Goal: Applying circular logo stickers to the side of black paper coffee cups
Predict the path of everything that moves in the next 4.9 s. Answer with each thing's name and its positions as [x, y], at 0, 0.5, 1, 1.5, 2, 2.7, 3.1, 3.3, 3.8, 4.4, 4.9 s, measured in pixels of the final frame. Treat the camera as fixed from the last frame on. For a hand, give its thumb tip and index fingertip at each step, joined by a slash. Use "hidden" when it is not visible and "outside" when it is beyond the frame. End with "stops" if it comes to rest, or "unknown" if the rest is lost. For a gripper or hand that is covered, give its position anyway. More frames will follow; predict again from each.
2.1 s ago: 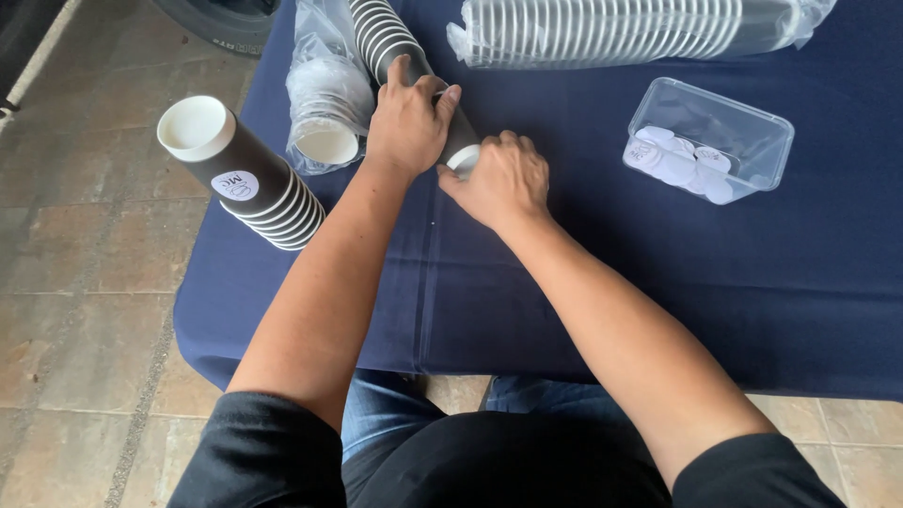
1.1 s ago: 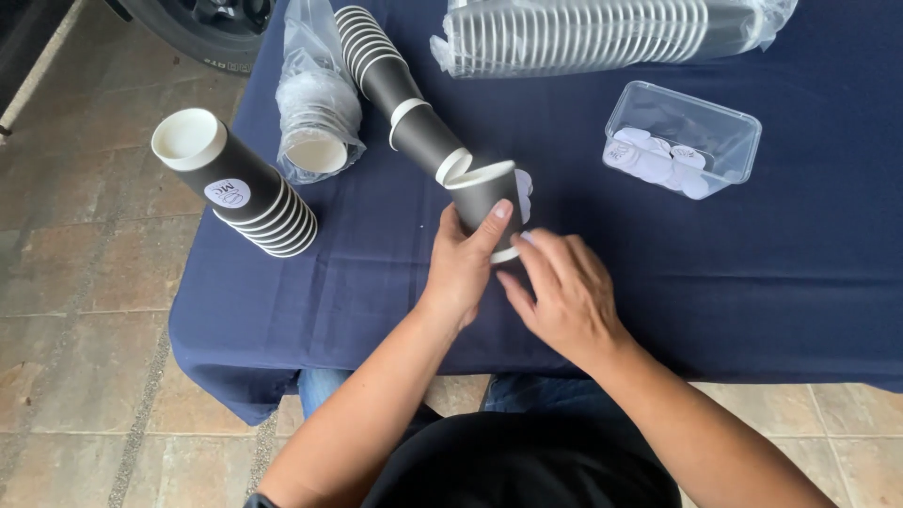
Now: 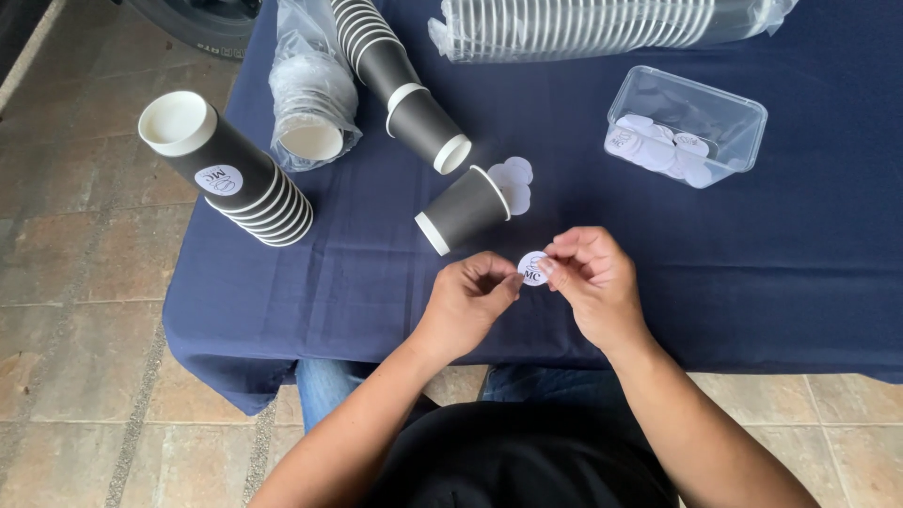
right hand: [544, 265]/[552, 244] [536, 274]/[533, 263] [528, 278]/[523, 266] stops

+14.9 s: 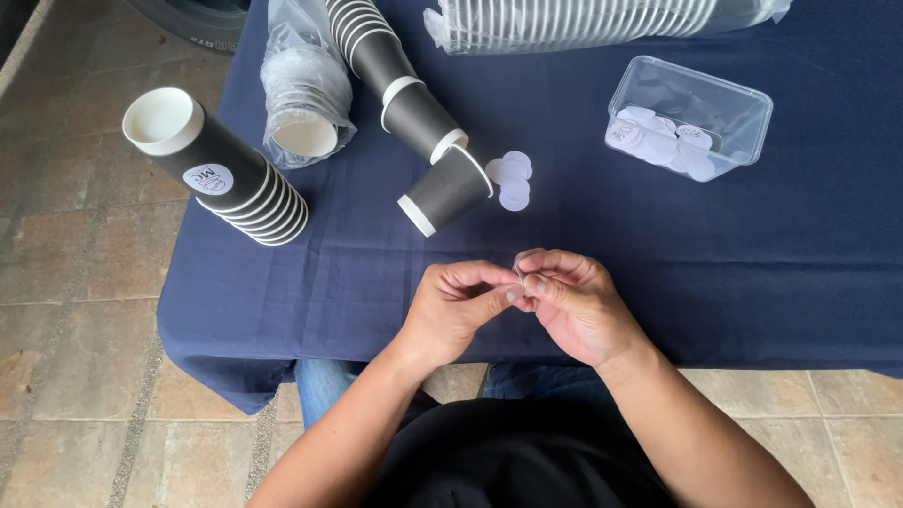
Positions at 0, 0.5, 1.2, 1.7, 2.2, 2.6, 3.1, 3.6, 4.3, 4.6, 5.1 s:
round white logo sticker: [518, 271] [518, 272] [521, 270] [525, 271] [523, 273] [524, 275] [520, 276] [514, 270] [600, 235] [596, 235] [566, 248]
left hand: [531, 293]/[531, 282] [530, 295]/[530, 283] [529, 292]/[531, 282] [524, 290]/[526, 279] [525, 292]/[530, 282] [526, 293]/[531, 283] [525, 293]/[529, 283] [516, 284]/[519, 279] [506, 173]/[516, 171] [516, 179]/[520, 182] [575, 243]/[575, 231]
right hand: [529, 283]/[522, 266] [529, 284]/[522, 268] [526, 284]/[521, 266] [523, 283]/[524, 268] [522, 283]/[524, 268] [526, 283]/[524, 266] [523, 284]/[522, 268] [518, 287]/[517, 276] [619, 237]/[614, 239] [613, 239]/[609, 240] [564, 246]/[569, 247]

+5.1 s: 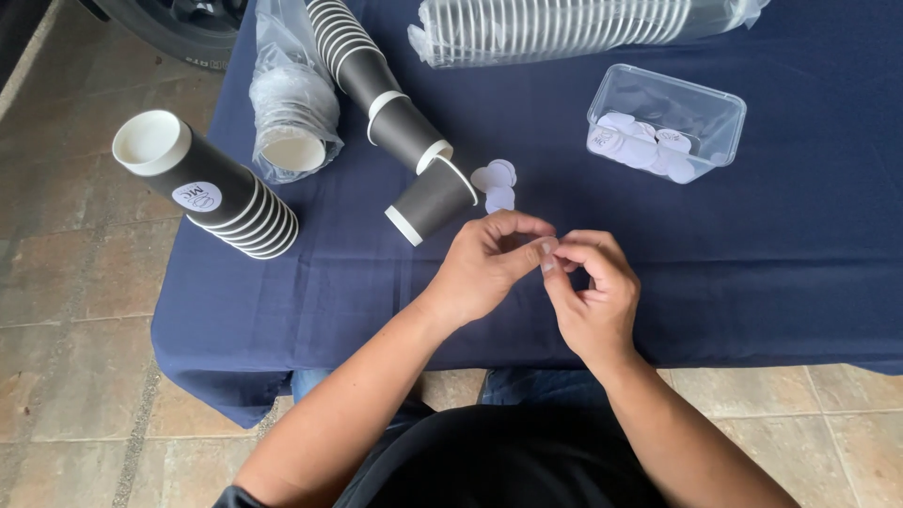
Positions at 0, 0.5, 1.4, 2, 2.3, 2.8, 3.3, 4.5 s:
black paper cup: [432, 200] [432, 200] [440, 198] [487, 246] [490, 250] [498, 225] [475, 238] [479, 245]
round white logo sticker: [549, 250] [526, 232] [563, 208] [582, 173] [576, 177] [594, 186] [530, 225] [488, 257]
left hand: [557, 245]/[557, 233] [525, 228]/[541, 217] [460, 231]/[415, 180] [462, 224]/[483, 224] [483, 244]/[473, 216] [506, 249]/[475, 215] [471, 232]/[475, 226] [462, 225]/[488, 224]
right hand: [547, 248]/[552, 248] [554, 244]/[554, 236] [568, 246]/[572, 220] [509, 268]/[582, 191] [509, 273]/[577, 195] [497, 270]/[591, 207] [553, 255]/[541, 237] [507, 256]/[504, 258]

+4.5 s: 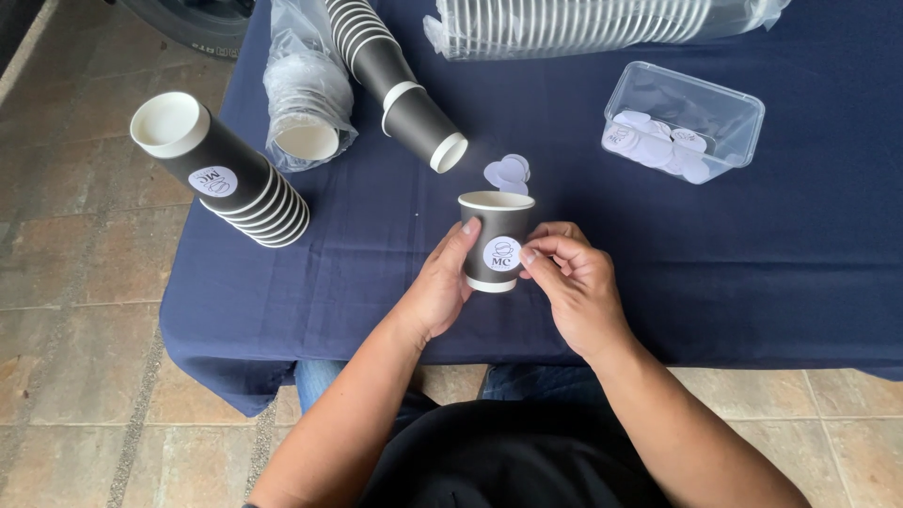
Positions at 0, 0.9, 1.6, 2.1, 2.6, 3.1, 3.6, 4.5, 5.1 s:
black paper cup: [494, 241] [495, 243] [496, 247] [483, 245] [483, 251] [350, 184] [159, 87] [184, 146] [184, 146]
round white logo sticker: [502, 254] [502, 253] [497, 261] [488, 251] [483, 255] [388, 219] [173, 99] [215, 167] [215, 167]
black paper cup: [423, 127] [423, 127] [423, 127] [423, 127] [423, 127] [423, 127] [423, 127] [423, 127] [437, 140]
round white logo sticker: hidden hidden hidden hidden hidden hidden [625, 123] [648, 82] [576, 148]
left hand: [478, 221]/[501, 220] [509, 241]/[502, 227] [498, 241]/[494, 242] [492, 235]/[489, 230] [472, 229]/[488, 238] [375, 237]/[296, 172] [160, 43]/outside [353, 112]/[337, 96] [436, 99]/[424, 87]
right hand: [522, 254]/[518, 256] [520, 253]/[519, 252] [503, 244]/[523, 203] [476, 275]/[510, 197] [502, 257]/[513, 200] [598, 173]/[591, 156] [624, 127]/[638, 122] [650, 78]/[648, 82] [424, 180]/[474, 145]

